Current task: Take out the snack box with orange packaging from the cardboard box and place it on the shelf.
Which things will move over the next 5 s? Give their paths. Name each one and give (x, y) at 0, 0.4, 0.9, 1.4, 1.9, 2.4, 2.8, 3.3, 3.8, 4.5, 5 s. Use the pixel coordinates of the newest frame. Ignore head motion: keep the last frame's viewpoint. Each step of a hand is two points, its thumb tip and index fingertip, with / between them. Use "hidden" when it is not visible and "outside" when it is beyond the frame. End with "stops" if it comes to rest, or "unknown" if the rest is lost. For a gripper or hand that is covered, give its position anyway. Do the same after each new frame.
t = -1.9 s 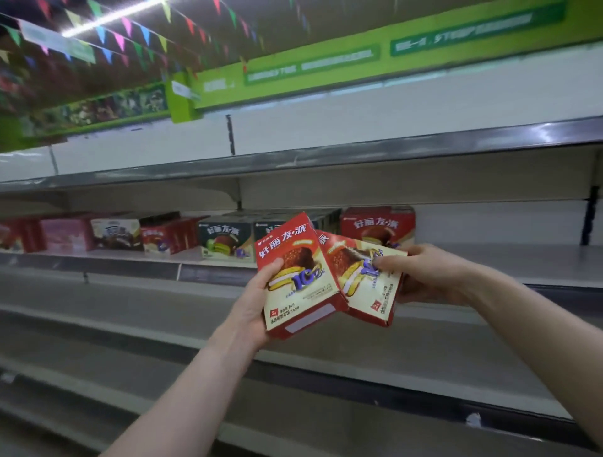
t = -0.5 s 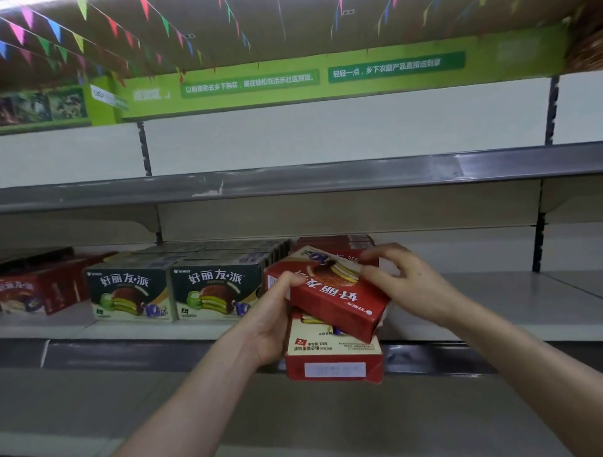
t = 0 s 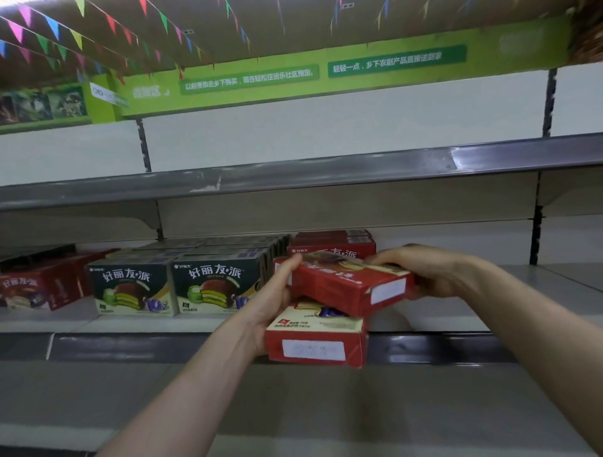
red choco pie box: (318, 335) (329, 340) (306, 329) (302, 313) (312, 320) (324, 300) (321, 270) (329, 272) (334, 284) (324, 281) (319, 278)
red choco pie box: (347, 281) (353, 241) (347, 248) (334, 266) (330, 268) (330, 268) hidden hidden hidden hidden hidden
left hand: (311, 257)/(330, 296) (321, 262)/(339, 290) (309, 269)/(320, 299) (310, 290)/(314, 294) (314, 297)/(316, 285) (314, 301)/(322, 300) (267, 252)/(312, 274) (307, 284)/(303, 287) (323, 293)/(287, 249) (303, 291)/(296, 240) (260, 286)/(249, 272)
right hand: (362, 266)/(364, 277) (352, 266)/(351, 267) (391, 237)/(391, 242) (374, 279)/(368, 275) (387, 250)/(386, 237) (386, 260)/(365, 256) (358, 267)/(358, 249) (351, 255)/(359, 254) (356, 269)/(361, 238) (348, 302)/(337, 271) (309, 322)/(305, 312)

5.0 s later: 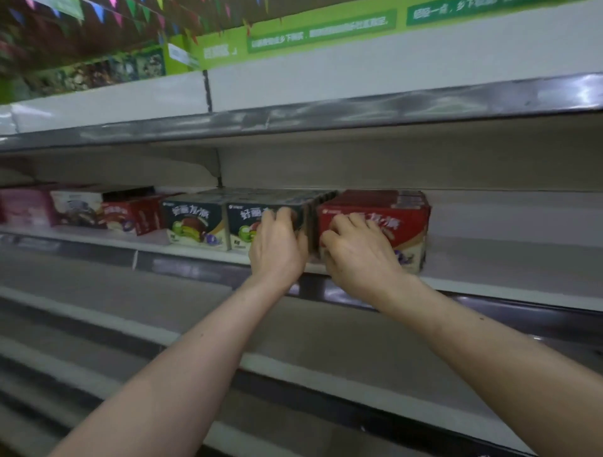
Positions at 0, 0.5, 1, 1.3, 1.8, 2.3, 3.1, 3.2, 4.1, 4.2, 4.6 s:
left hand: (300, 230)/(291, 216) (85, 334)/(84, 322) outside unknown
right hand: (343, 270)/(340, 258) (119, 361)/(120, 348) outside unknown

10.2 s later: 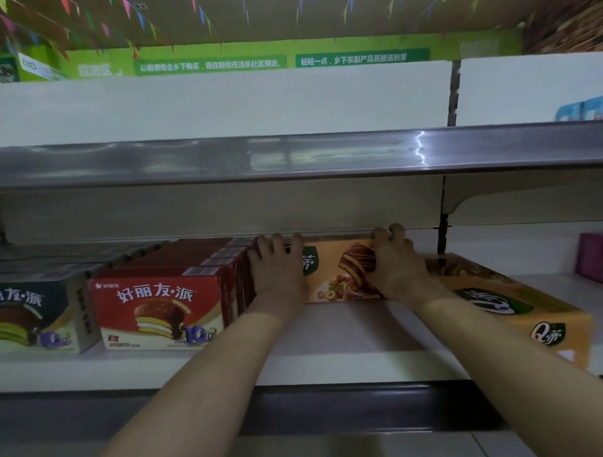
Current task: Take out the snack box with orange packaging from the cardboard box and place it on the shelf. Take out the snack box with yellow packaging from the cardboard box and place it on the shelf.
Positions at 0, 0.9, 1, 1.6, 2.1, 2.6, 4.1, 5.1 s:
orange Q snack box: (504, 306) (504, 306) (504, 306) (504, 320) (445, 292) (385, 275) (326, 276) (334, 310)
left hand: (295, 277)/(292, 234) (409, 272)/(394, 268) (434, 279)/(418, 281) (464, 298)/(451, 299) (376, 272)/(381, 277) (333, 280)/(322, 274) (303, 278)/(304, 230) (161, 371)/(166, 368)
right hand: (369, 273)/(376, 233) (417, 257)/(416, 240) (439, 266)/(447, 248) (482, 288)/(492, 299) (488, 236)/(475, 275) (431, 257)/(429, 261) (346, 285)/(337, 234) (187, 406)/(193, 381)

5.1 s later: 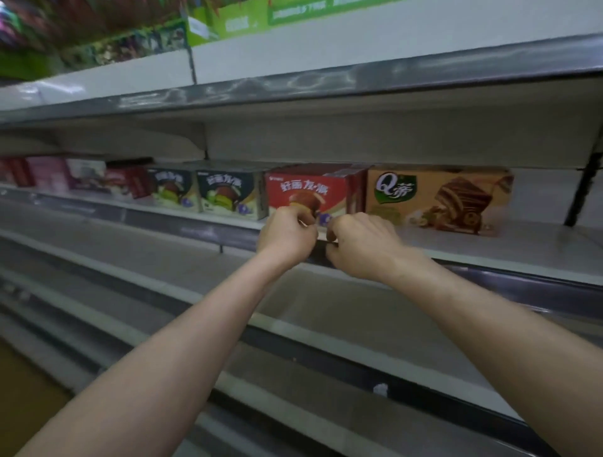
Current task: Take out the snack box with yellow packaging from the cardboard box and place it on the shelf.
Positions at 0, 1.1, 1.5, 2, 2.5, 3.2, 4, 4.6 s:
left hand: (312, 224)/(315, 222) outside outside outside outside outside outside outside
right hand: (329, 239)/(331, 232) outside outside outside outside outside outside outside

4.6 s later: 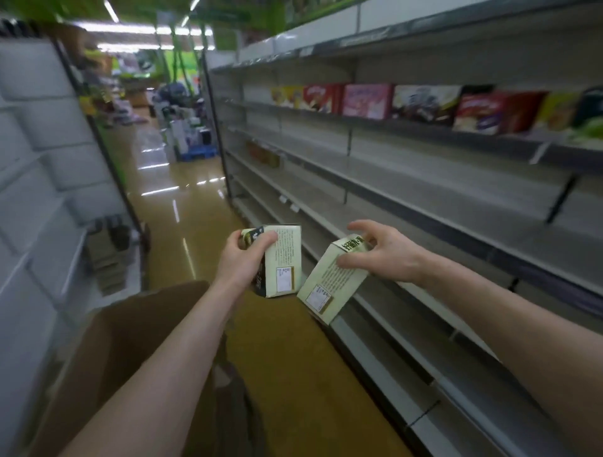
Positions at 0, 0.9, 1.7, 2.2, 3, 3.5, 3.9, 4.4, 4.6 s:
pale green and black pie box: (273, 260) outside outside hidden hidden hidden hidden hidden hidden
pale green and black pie box: (334, 280) outside hidden hidden hidden hidden hidden hidden hidden
left hand: (276, 230)/(256, 231) outside unknown
right hand: (337, 258)/(344, 224) outside unknown

